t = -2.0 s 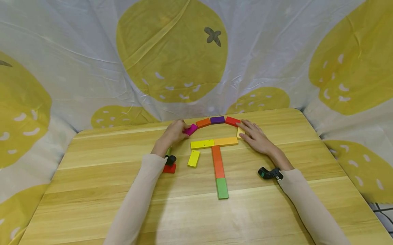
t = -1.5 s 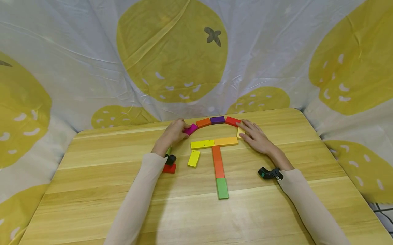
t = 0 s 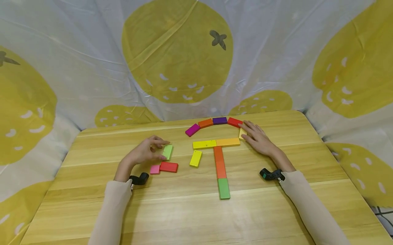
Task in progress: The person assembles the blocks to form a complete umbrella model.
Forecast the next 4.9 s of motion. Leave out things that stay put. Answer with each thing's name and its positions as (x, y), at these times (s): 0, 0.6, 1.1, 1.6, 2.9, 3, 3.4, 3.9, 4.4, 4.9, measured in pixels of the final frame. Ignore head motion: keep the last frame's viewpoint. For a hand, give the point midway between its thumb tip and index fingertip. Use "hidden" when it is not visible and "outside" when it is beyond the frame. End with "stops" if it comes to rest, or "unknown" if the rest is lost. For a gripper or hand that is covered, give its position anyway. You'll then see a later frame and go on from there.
light green block: (167, 152) (169, 150) (180, 145) (188, 143) (188, 141) stops
left hand: (164, 151) (166, 151) (177, 148) (184, 145) (185, 143) (185, 143) (184, 142) stops

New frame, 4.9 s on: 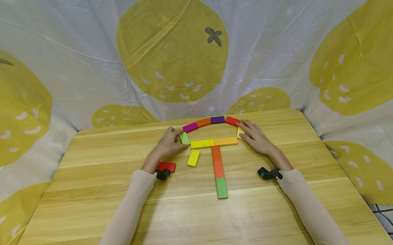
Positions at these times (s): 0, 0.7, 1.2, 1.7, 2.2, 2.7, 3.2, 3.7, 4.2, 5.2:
left hand: (182, 138) (182, 138) (182, 137) (182, 137) (182, 135) (195, 124) (197, 123) (197, 122) (196, 122) (178, 141)

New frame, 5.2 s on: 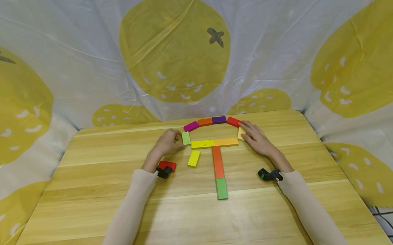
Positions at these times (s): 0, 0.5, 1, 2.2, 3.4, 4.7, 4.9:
yellow block: (194, 159) (194, 159) (194, 159) (194, 158) (201, 182) (218, 207) (218, 204)
left hand: (179, 141) (180, 140) (181, 145) (189, 162) (195, 184) (212, 210) (211, 208)

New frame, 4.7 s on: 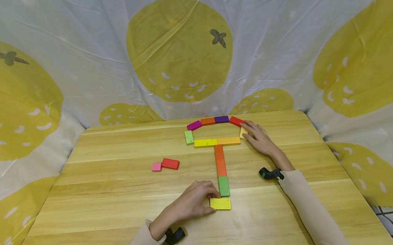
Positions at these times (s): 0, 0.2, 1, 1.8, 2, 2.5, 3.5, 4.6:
red block: (170, 164) (170, 164) (170, 164) (170, 164) (170, 164) (170, 164) (170, 163) (188, 175)

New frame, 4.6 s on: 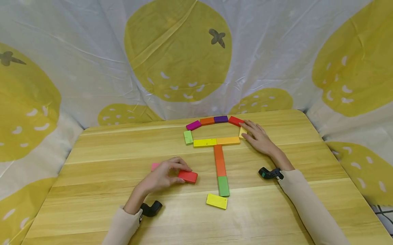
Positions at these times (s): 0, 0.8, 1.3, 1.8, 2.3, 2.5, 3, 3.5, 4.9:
red block: (188, 176) (198, 193) stops
small pink square block: (155, 166) (155, 166) (155, 166) (155, 166) (155, 166) (155, 166) (155, 166) (156, 167) (186, 181)
left hand: (184, 179) (195, 195) (195, 195) (195, 195) (188, 184) (177, 174) (159, 169) (154, 169) (184, 184)

